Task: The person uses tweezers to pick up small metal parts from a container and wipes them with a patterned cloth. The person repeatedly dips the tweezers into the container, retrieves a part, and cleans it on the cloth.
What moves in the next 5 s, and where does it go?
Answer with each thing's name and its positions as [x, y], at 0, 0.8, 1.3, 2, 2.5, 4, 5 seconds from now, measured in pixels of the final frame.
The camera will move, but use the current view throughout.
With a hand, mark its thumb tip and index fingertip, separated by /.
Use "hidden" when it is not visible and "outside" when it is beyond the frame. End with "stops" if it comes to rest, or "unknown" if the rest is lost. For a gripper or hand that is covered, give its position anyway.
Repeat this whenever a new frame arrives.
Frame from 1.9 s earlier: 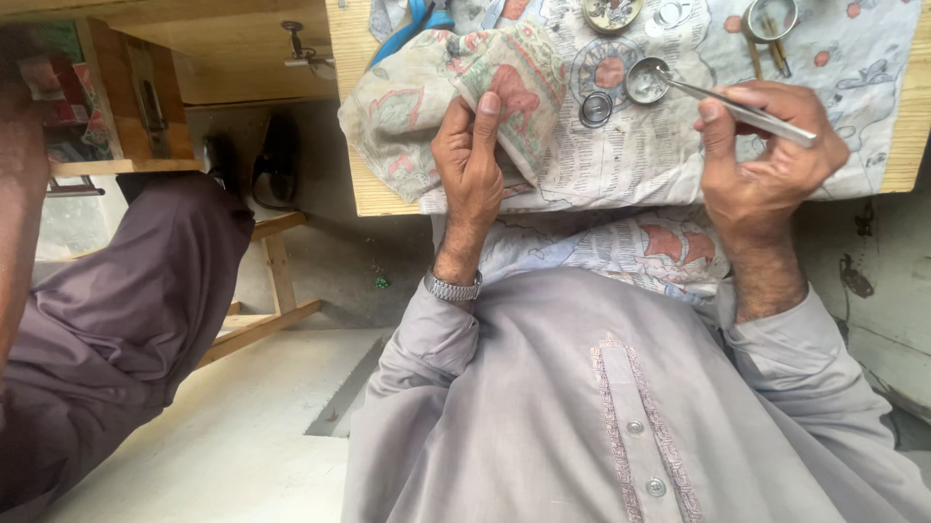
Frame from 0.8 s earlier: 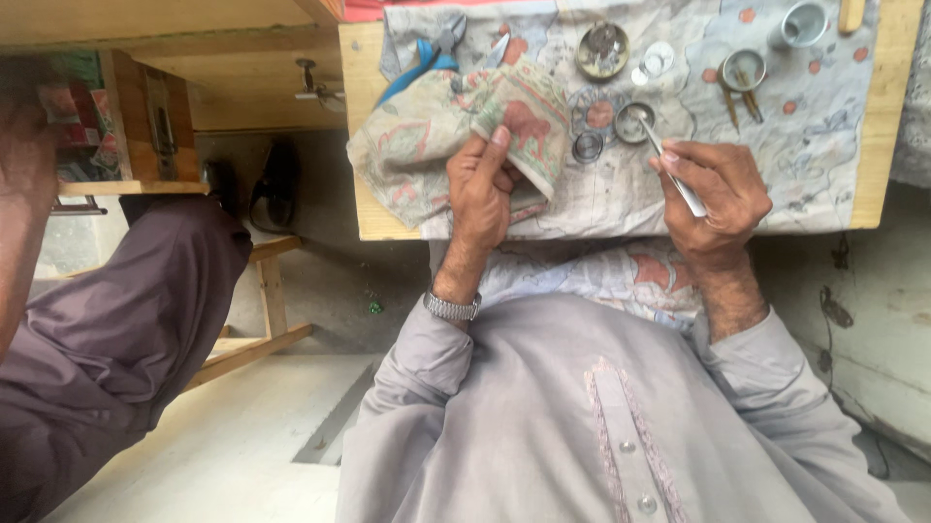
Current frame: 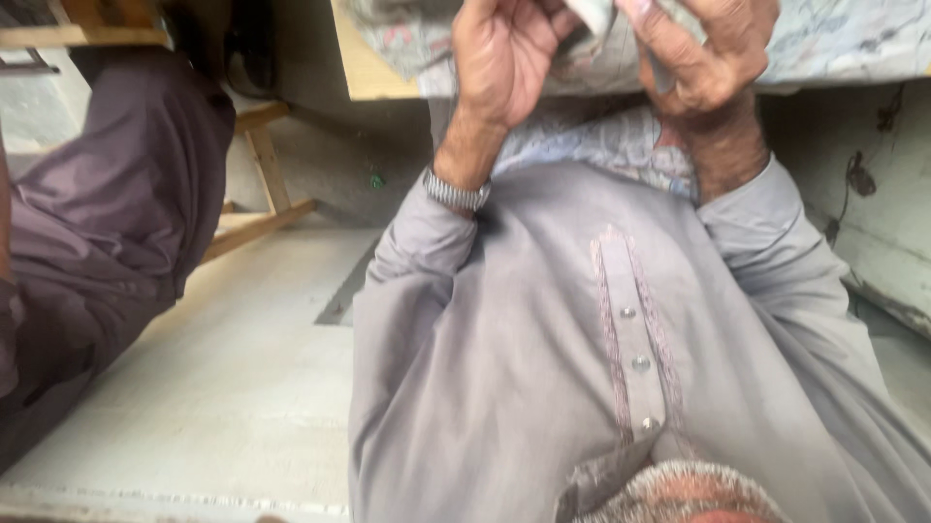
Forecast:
metal tweezers: hidden [712, 42] outside outside outside outside outside
right hand: [646, 7]/[632, 11] [623, 20]/outside outside outside outside outside outside

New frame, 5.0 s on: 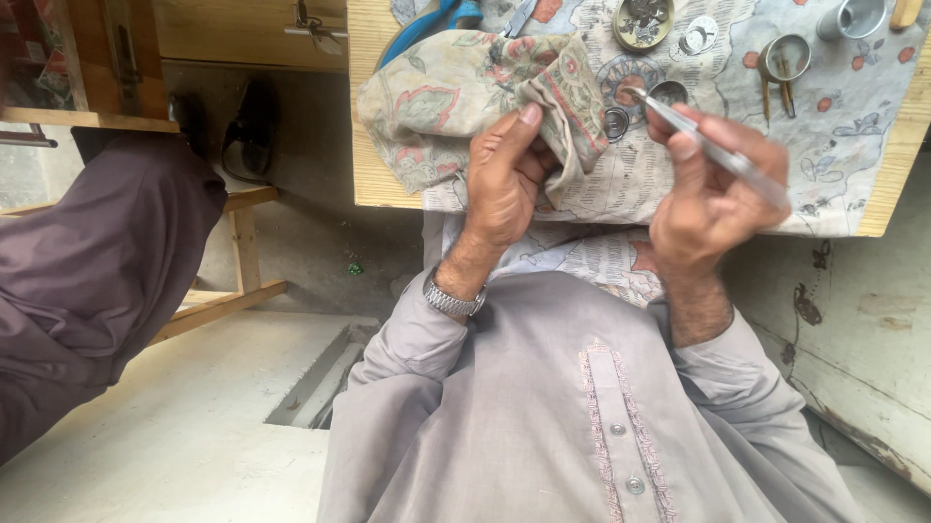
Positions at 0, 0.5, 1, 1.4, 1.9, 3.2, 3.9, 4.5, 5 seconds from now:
metal tweezers: [710, 147] [689, 163] [669, 177] [695, 175] [685, 174] [659, 145] [628, 190] [591, 156] [649, 201]
left hand: [527, 119]/[564, 115] [555, 119]/[574, 121] [563, 125]/[559, 130] [548, 125]/[566, 134] [535, 110]/[560, 121] [542, 122]/[557, 113] [509, 116]/[547, 104] [538, 157]/[551, 140] [558, 134]/[559, 117]
right hand: [676, 140]/[692, 126] [592, 188]/[592, 186] [589, 169]/[621, 157] [643, 164]/[672, 145] [641, 166]/[660, 153] [625, 147]/[655, 127] [609, 180]/[618, 186] [599, 173]/[590, 186] [583, 178]/[617, 165]

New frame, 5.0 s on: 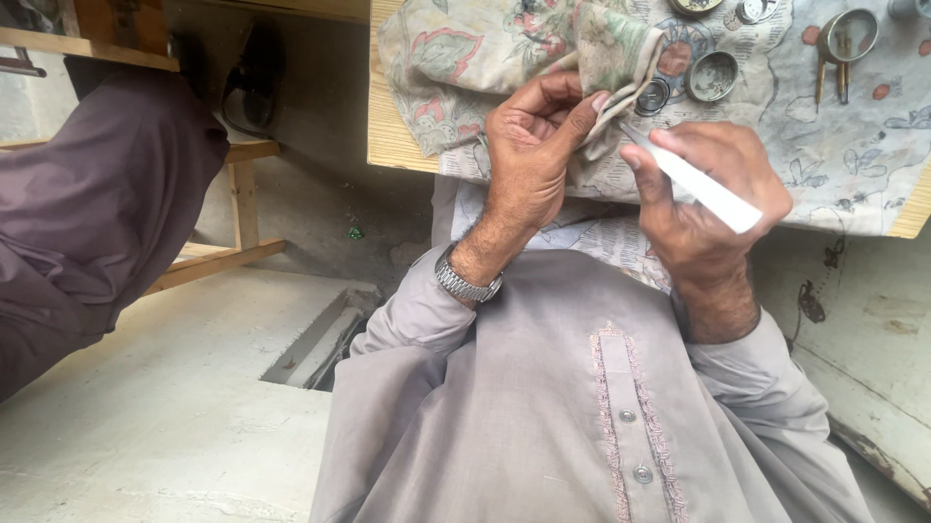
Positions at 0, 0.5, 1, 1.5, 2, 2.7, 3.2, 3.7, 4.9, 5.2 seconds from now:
metal tweezers: [692, 179] [691, 135] [796, 131] hidden hidden hidden hidden hidden [762, 114] [760, 117]
patterned wiping cloth: [516, 70] [525, 72] [513, 70] [509, 66] [514, 66] [519, 68] [497, 66] [485, 63] stops
left hand: [593, 102]/[595, 84] [592, 108]/[596, 88] [573, 94]/[591, 83] [570, 89]/[589, 83] [578, 98]/[589, 95] [569, 108]/[584, 108] [551, 103]/[547, 90] [481, 59]/[511, 38] [508, 64]/[519, 35] [506, 66]/[523, 37]
right hand: [622, 149]/[662, 137] [612, 130]/[647, 115] [705, 115]/[702, 110] [595, 110]/[604, 77] [595, 112]/[610, 93] [581, 131]/[601, 102] unknown

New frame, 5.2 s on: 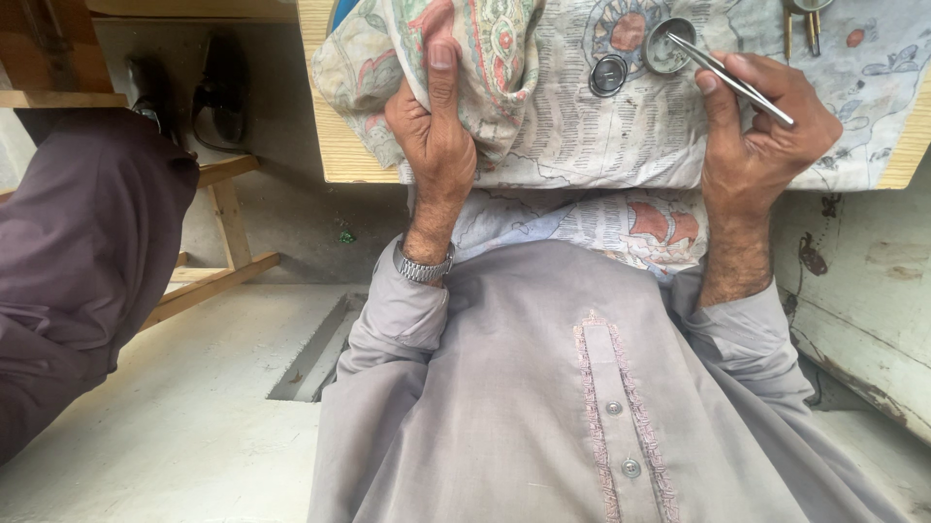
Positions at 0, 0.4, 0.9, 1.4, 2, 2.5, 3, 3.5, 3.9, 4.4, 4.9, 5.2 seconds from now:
metal tweezers: [729, 78] [724, 81] [717, 78] [718, 79] [715, 79] [716, 82] [719, 84] [710, 82] [717, 97] [714, 94] [663, 93] [649, 100]
patterned wiping cloth: [425, 67] [426, 67] [425, 70] [421, 69] [427, 69] [427, 73] [427, 71] [429, 72] [447, 78] [467, 64] stops
left hand: [441, 65]/[458, 28] [443, 64]/[476, 73] [444, 63]/[473, 66] [440, 62]/[473, 65] [444, 65]/[476, 73] [445, 66]/[475, 86] [444, 67]/[475, 84] [447, 65]/[477, 85] [493, 84]/[528, 91] [518, 66]/[560, 78] [512, 74]/[550, 62] [537, 81]/[555, 66]
right hand: [701, 77]/[727, 61] [696, 82]/[721, 66] [689, 79]/[714, 58] [691, 80]/[715, 67] [688, 80]/[711, 62] [687, 83]/[717, 66] [691, 81]/[716, 68] [684, 81]/[709, 65] [697, 97]/[714, 92] [679, 91]/[715, 75] [625, 89]/[671, 72] [611, 98]/[653, 79]

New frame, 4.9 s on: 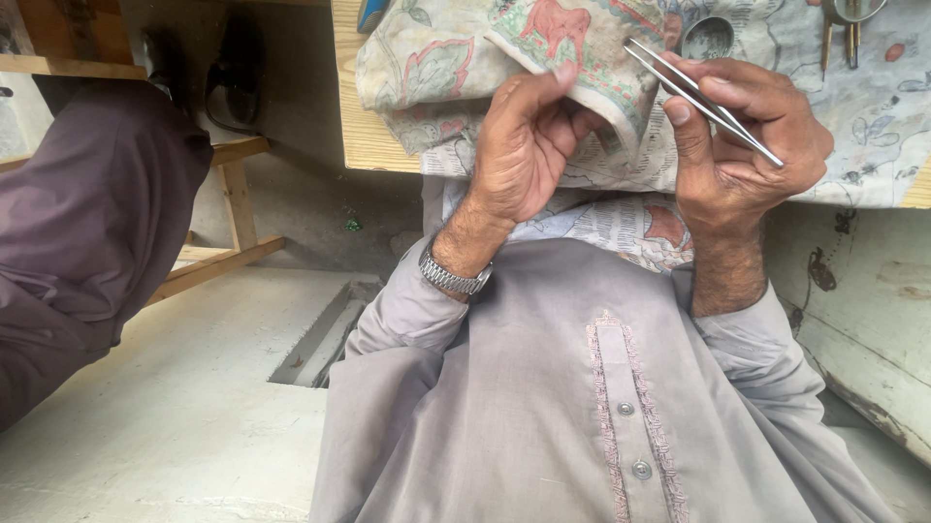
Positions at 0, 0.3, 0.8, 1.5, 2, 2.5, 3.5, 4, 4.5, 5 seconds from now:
metal tweezers: [704, 102] [690, 108] [708, 105] [680, 80] [730, 122] [678, 147] [718, 135] [718, 134] [806, 81] [895, 27]
patterned wiping cloth: [512, 61] [507, 61] [487, 60] [481, 61] [491, 65] [498, 63] [509, 72] [509, 74] [436, 79] [461, 73]
left hand: [551, 73]/[589, 64] [574, 82]/[592, 68] [570, 73]/[579, 58] [560, 63]/[574, 67] [575, 90]/[582, 76] [561, 97]/[588, 85] [602, 98]/[614, 95] [603, 100]/[615, 99] [414, 90]/[416, 47] [482, 71]/[501, 57]
right hand: [666, 96]/[714, 82] [651, 104]/[696, 88] [647, 97]/[677, 78] [605, 87]/[634, 67] [671, 114]/[706, 92] [627, 132]/[661, 113] [669, 122]/[713, 106] [671, 120]/[714, 107] outside [811, 31]/[851, 11]

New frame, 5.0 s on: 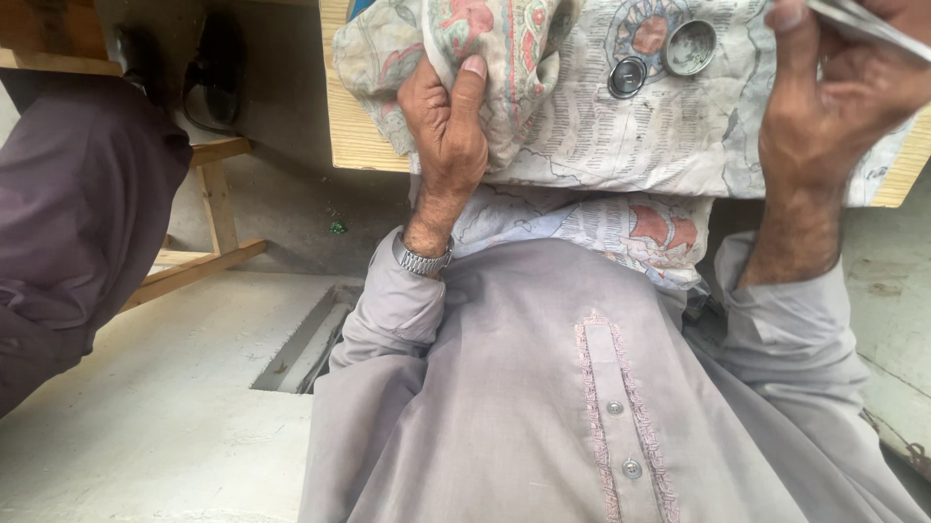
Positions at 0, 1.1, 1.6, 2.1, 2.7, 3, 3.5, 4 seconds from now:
metal tweezers: [866, 23] [748, 82] [746, 79] [723, 103] [739, 102] [671, 92] [670, 94] [699, 103]
patterned wiping cloth: [448, 65] [452, 66] [451, 64] [457, 68] [494, 70] [497, 64] [503, 62] [487, 51]
tiny dark metal part: hidden hidden hidden hidden [653, 42] [591, 32] [588, 38] hidden
left hand: [469, 64]/[488, 50] [475, 58]/[488, 50] [475, 59]/[489, 49] [495, 68]/[523, 71] [523, 60]/[555, 38] [520, 52]/[555, 40] [539, 81]/[563, 63] [571, 78]/[576, 66]
right hand: [787, 27]/[824, 8] [717, 80]/[746, 64] [718, 76]/[744, 71] [713, 97]/[721, 97] [698, 91]/[747, 76] [631, 85]/[679, 73] [630, 86]/[679, 71] [631, 92]/[660, 79]

